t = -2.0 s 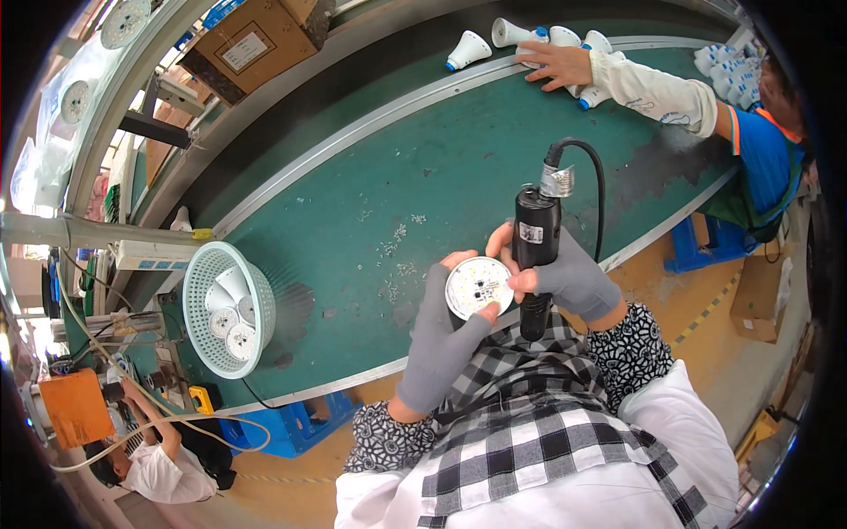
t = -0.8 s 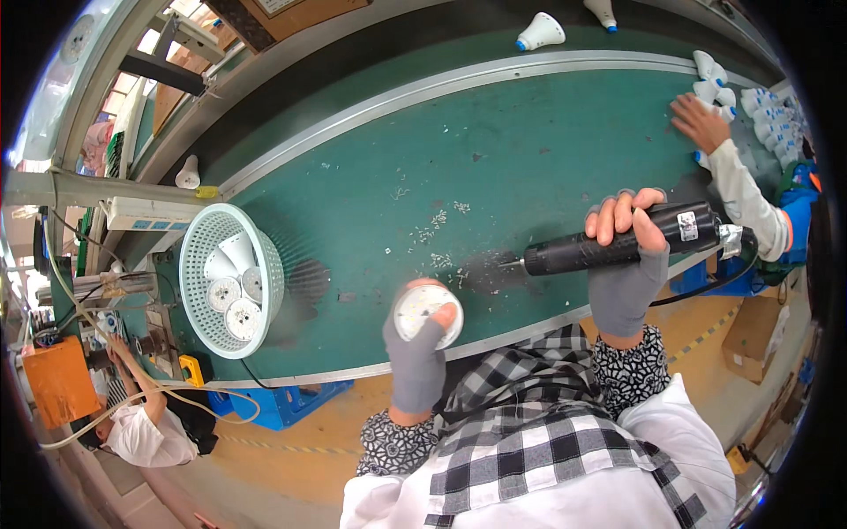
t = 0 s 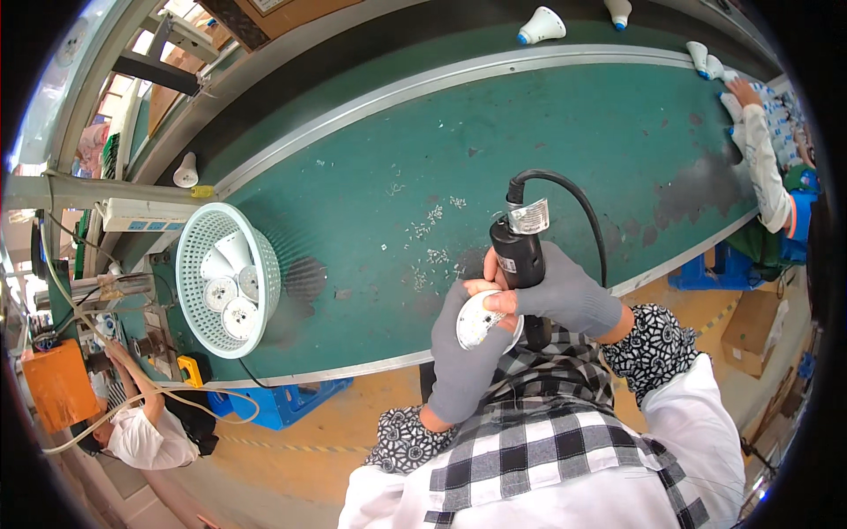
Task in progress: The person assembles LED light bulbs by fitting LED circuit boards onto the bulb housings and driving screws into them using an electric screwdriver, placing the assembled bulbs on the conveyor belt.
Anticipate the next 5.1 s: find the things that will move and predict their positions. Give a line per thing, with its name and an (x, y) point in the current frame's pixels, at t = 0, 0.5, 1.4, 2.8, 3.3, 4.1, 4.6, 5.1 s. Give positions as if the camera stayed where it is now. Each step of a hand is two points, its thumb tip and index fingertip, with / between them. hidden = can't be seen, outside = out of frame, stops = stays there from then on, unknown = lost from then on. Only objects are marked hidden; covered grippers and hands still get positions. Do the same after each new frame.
black electric screwdriver: (519, 257) (575, 188) (598, 216) (649, 237) (663, 242) (655, 311) (660, 312) (657, 330)
white LED bulb housing with circuit board: (487, 321) (421, 300) (480, 308) (506, 330) (504, 333) (487, 325) stops
right hand: (491, 310)/(487, 286) (588, 159)/(591, 157) (646, 165)/(631, 176) (697, 194)/(684, 192) (704, 247)/(682, 210) (718, 320)/(705, 283) (719, 323)/(709, 285) (711, 359)/(707, 307)

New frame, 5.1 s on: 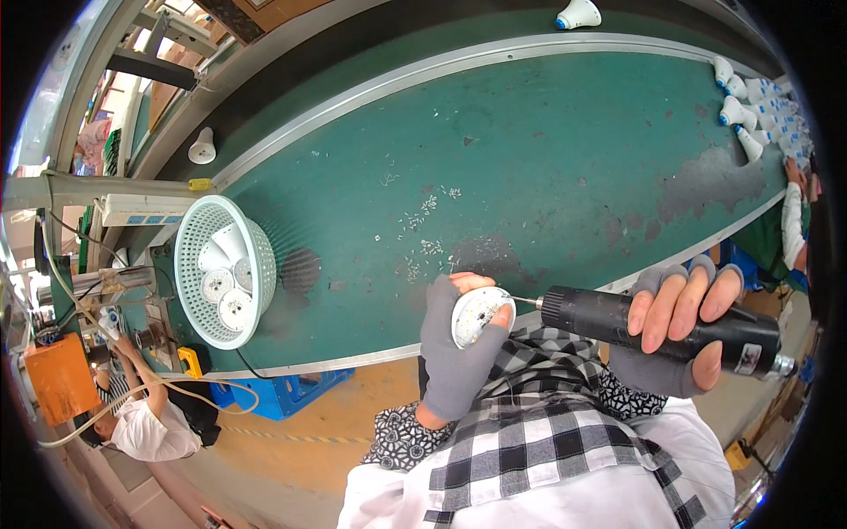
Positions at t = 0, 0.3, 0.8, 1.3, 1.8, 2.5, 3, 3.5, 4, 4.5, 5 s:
black electric screwdriver: (655, 329) (648, 351) (645, 349) (590, 243) (545, 239) (655, 247) (657, 242) (644, 214) (668, 241) (672, 247) (679, 247)
white LED bulb housing with circuit board: (482, 317) (481, 315) (487, 314) (483, 320) (369, 219) (427, 236) (438, 259) (478, 290) (528, 321) (529, 327) (531, 330)
left hand: (503, 314)/(486, 290) (503, 311)/(484, 289) (505, 310)/(488, 290) (492, 305)/(485, 269) (357, 216)/(372, 195) (380, 218)/(438, 209) (432, 266)/(450, 232) (493, 300)/(488, 274) (542, 345)/(547, 288) (543, 346)/(547, 286) (541, 347)/(553, 292)
right hand: (712, 364)/(711, 306) (688, 410)/(702, 340) (646, 408)/(674, 345) (546, 285)/(542, 227) (532, 214)/(512, 206) (648, 231)/(668, 212) (648, 221)/(669, 210) (638, 189)/(655, 182) (712, 211)/(706, 209) (718, 218)/(710, 210) (719, 221)/(710, 205)

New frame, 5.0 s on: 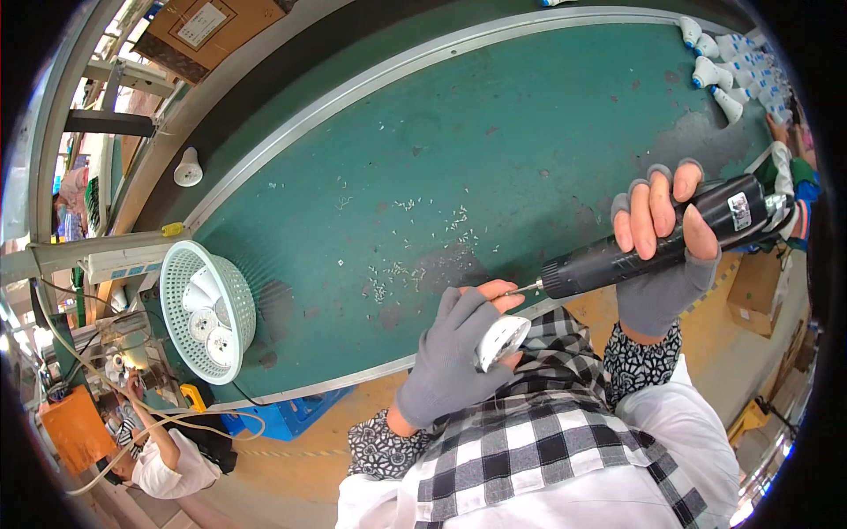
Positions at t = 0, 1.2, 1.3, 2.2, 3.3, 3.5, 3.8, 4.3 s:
black electric screwdriver: (651, 242) (663, 272) (663, 272) (670, 272) (670, 353) (655, 355) stops
white LED bulb housing with circuit board: (500, 341) (502, 363) (503, 361) (505, 359) (480, 328) (478, 331) (483, 330) (489, 329)
left hand: (514, 356)/(520, 300) (518, 377)/(523, 321) (517, 377)/(523, 320) (518, 376)/(529, 321) (497, 334)/(483, 299) (493, 336)/(479, 302) (496, 336)/(484, 303) (503, 336)/(493, 302)
right hand: (697, 209)/(685, 189) (732, 243)/(719, 220) (731, 243)/(719, 220) (734, 252)/(721, 222) (711, 408)/(732, 337) (688, 414)/(713, 342) (685, 404)/(711, 338) (665, 407)/(700, 345)

